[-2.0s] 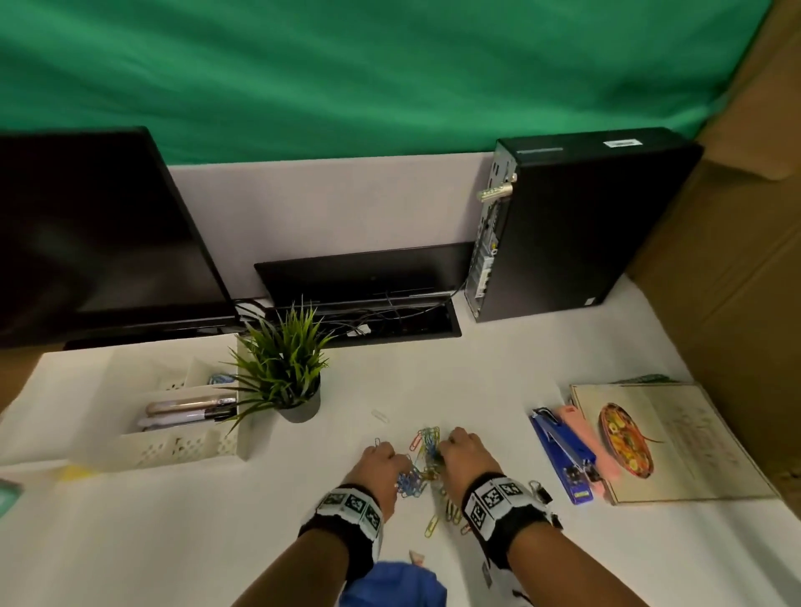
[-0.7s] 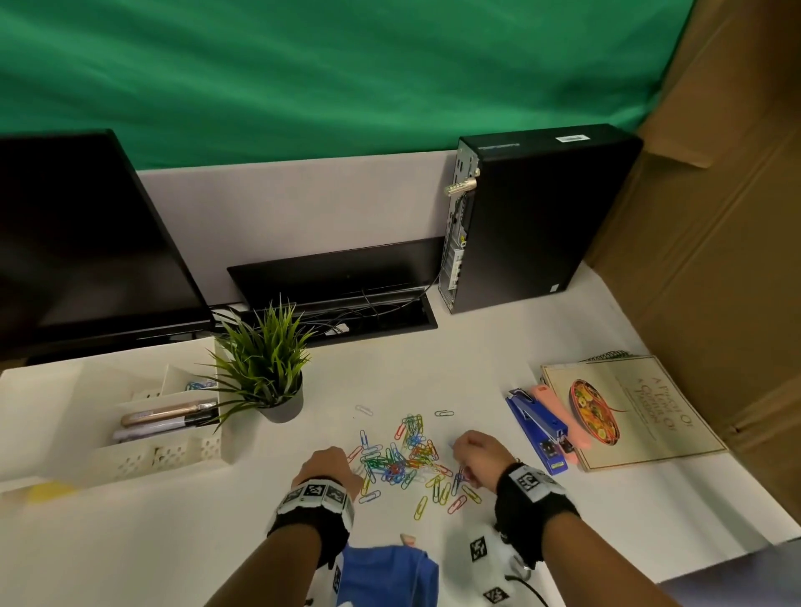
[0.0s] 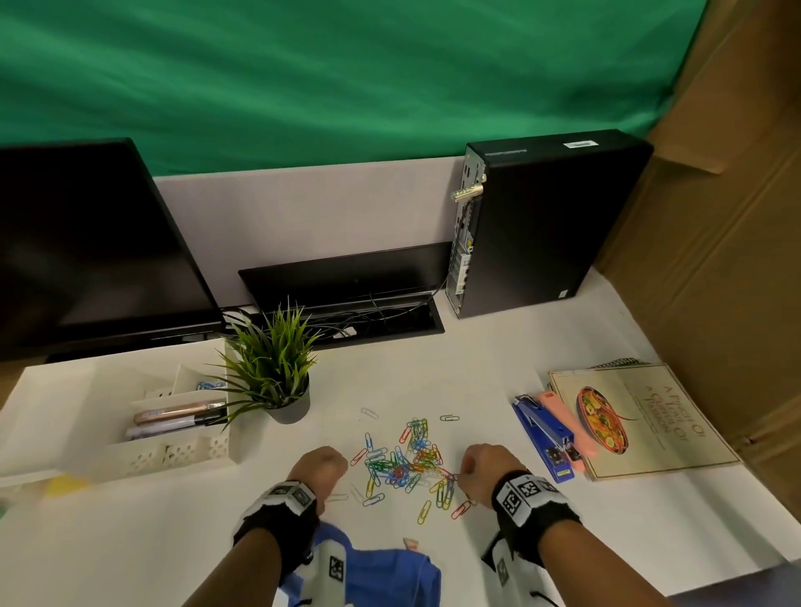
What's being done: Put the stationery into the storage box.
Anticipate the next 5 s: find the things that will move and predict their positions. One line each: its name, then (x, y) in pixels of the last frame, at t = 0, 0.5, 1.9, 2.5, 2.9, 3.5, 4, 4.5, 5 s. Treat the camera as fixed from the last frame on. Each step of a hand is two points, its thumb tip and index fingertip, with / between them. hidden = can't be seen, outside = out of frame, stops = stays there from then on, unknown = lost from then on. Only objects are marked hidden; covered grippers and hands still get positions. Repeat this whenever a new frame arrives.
left hand: (340, 462)/(343, 473) (342, 490)/(336, 472) (285, 466)/(284, 468) (323, 503)/(310, 498) (310, 467)/(319, 465) (348, 460)/(329, 457) (348, 456)/(349, 460) (400, 472)/(393, 468) (387, 459)/(379, 467)
right hand: (460, 473)/(463, 475) (459, 463)/(469, 481) (480, 444)/(479, 447) (452, 516)/(455, 515) (494, 478)/(479, 473) (449, 479)/(460, 496) (455, 487)/(451, 490) (486, 489)/(483, 492) (475, 469)/(479, 475)

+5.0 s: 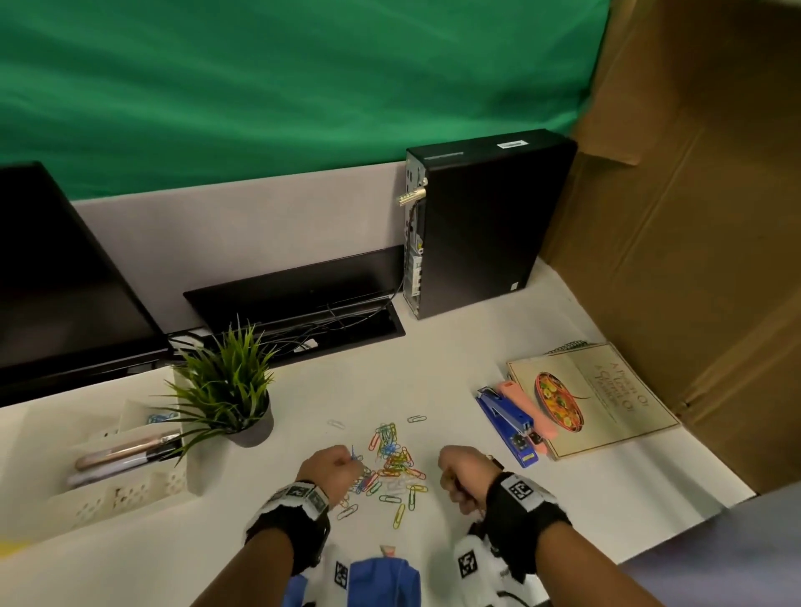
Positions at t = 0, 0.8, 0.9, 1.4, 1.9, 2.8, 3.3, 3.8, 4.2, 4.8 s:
bunch of coloured paper clips: hidden hidden hidden hidden (123, 482) (71, 433) hidden hidden hidden hidden
bunch of mostly blue paper clips: hidden (276, 512) (275, 514) (213, 565) outside (128, 473) (151, 417) (151, 417) (151, 417) hidden
left hand: (357, 469)/(349, 478) (267, 524)/(273, 514) (267, 530)/(269, 520) (235, 532)/(230, 543) (103, 574)/(98, 580) (88, 475)/(87, 465) (131, 421)/(136, 395) (176, 482)/(169, 493) (284, 507)/(283, 487) (307, 506)/(300, 484)
right hand: (443, 466)/(447, 472) (284, 500)/(278, 497) (281, 508)/(279, 509) (237, 526)/(235, 548) (99, 453)/(104, 474) (105, 406)/(98, 410) (215, 488)/(210, 495) (330, 466)/(335, 462) (361, 483)/(351, 477) (415, 462)/(412, 454)

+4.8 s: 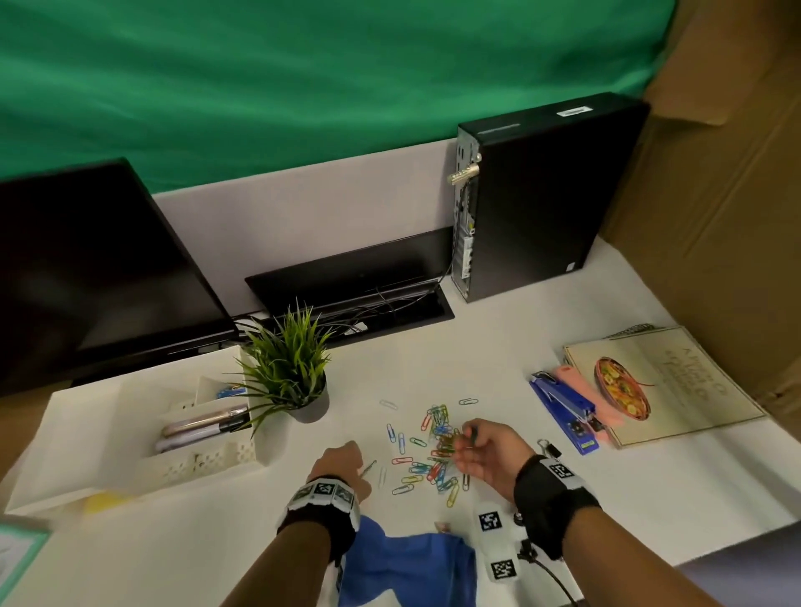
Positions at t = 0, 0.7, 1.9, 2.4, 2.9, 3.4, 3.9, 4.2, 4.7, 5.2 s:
bunch of coloured paper clips: hidden hidden hidden hidden (495, 466) (501, 472) (507, 477) (499, 472) (485, 464) hidden
bunch of mostly blue paper clips: hidden (348, 463) hidden hidden hidden hidden (379, 476) hidden hidden hidden
left hand: (365, 480)/(357, 459) (359, 439)/(353, 454) (402, 477)/(387, 478) (385, 471)/(393, 472) (412, 480)/(409, 470) (416, 480)/(408, 479) (385, 459)/(381, 451) (412, 502)/(411, 494) (402, 470)/(404, 470) (419, 471)/(419, 458)
right hand: (470, 443)/(467, 435) (466, 459)/(468, 474) (472, 447)/(463, 452) (463, 473)/(458, 466) (492, 454)/(486, 451) (460, 488)/(453, 486) (494, 456)/(485, 458) (454, 466)/(453, 461) (478, 452)/(465, 448) (447, 463)/(450, 461)

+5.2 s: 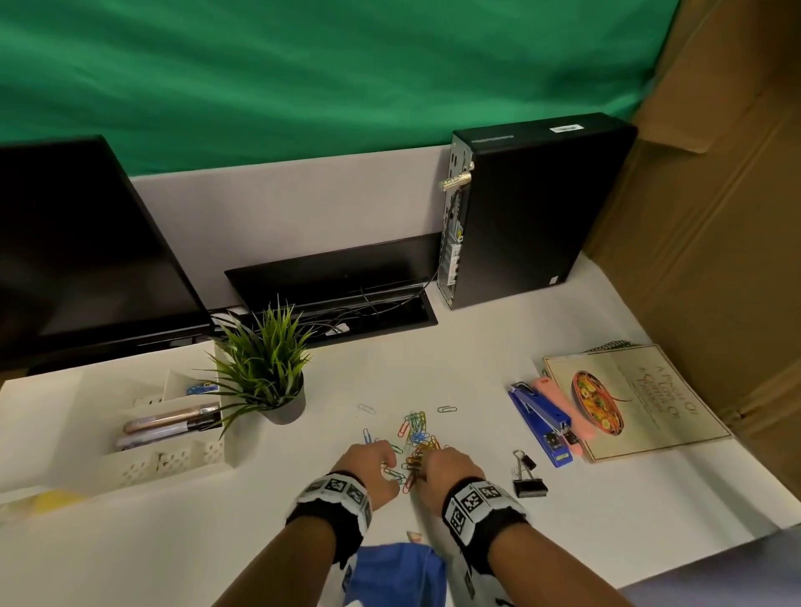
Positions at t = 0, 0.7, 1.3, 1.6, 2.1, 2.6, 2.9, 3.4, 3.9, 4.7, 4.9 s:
bunch of mostly blue paper clips: hidden hidden hidden hidden hidden (173, 473) (164, 398) (174, 389) hidden hidden hidden
left hand: (393, 479)/(394, 465) (370, 463)/(366, 468) (371, 453)/(365, 451) (368, 452)/(363, 471) (322, 477)/(318, 497) (190, 446)/(187, 454) (171, 386)/(181, 378) (153, 412)/(159, 398) (149, 467)/(143, 470) (311, 495)/(310, 501) (359, 483)/(358, 482)
right hand: (422, 471)/(425, 469) (416, 468)/(418, 475) (425, 453)/(419, 438) (420, 447)/(421, 449) (402, 438)/(405, 459) (274, 478)/(269, 490) (235, 470)/(227, 488) (176, 398)/(159, 410) (185, 346)/(195, 362) (388, 485)/(371, 491) (463, 522)/(450, 509)

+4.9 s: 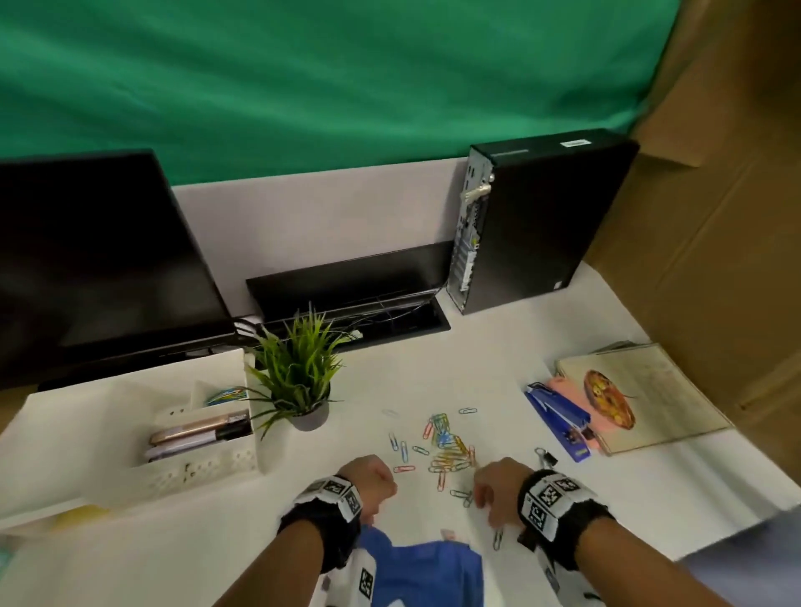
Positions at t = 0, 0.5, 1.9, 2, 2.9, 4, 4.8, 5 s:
left hand: (393, 485)/(392, 484) (434, 472)/(434, 440) (440, 473)/(421, 462) (436, 475)/(425, 466) (405, 441)/(401, 448) (398, 434)/(400, 432) (420, 459)/(398, 455) (407, 439)/(411, 452)
right hand: (496, 518)/(481, 507) (477, 455)/(457, 435) (476, 456)/(478, 448) (479, 456)/(476, 448) (471, 401)/(471, 402) (436, 425)/(445, 425) (452, 412)/(467, 425) (438, 436)/(454, 437)

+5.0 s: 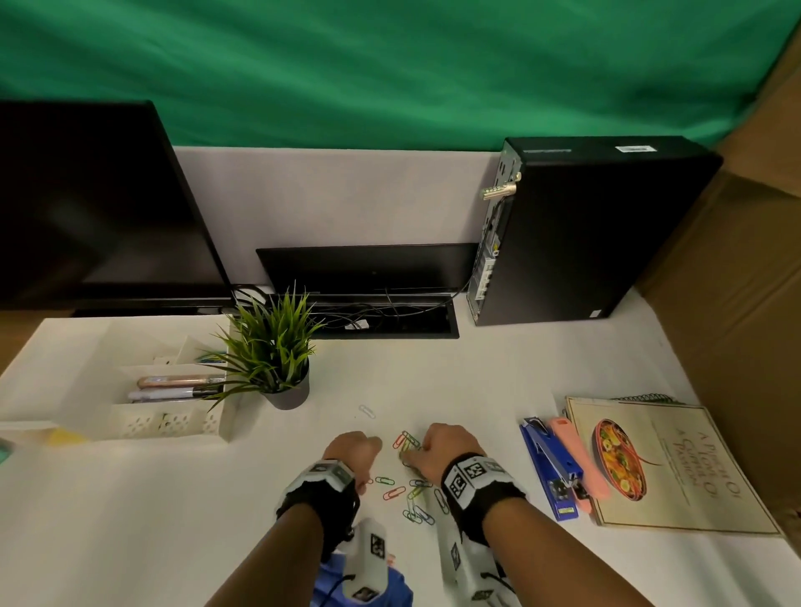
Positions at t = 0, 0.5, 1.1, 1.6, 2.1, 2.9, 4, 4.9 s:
bunch of coloured paper clips: hidden (435, 465) hidden hidden hidden (477, 487) hidden (264, 478)
left hand: (372, 444)/(373, 458) (371, 478)/(378, 468) (391, 477)/(382, 464) (385, 461)/(378, 467) (369, 460)/(370, 461) (370, 470)/(360, 474) (404, 491)/(392, 487) (222, 487)/(216, 494)
right hand: (406, 449)/(424, 454) (428, 453)/(441, 456) (422, 470)/(437, 459) (443, 460)/(447, 471) (435, 474)/(443, 469) (464, 472)/(456, 468) (435, 484)/(436, 484) (252, 466)/(248, 471)

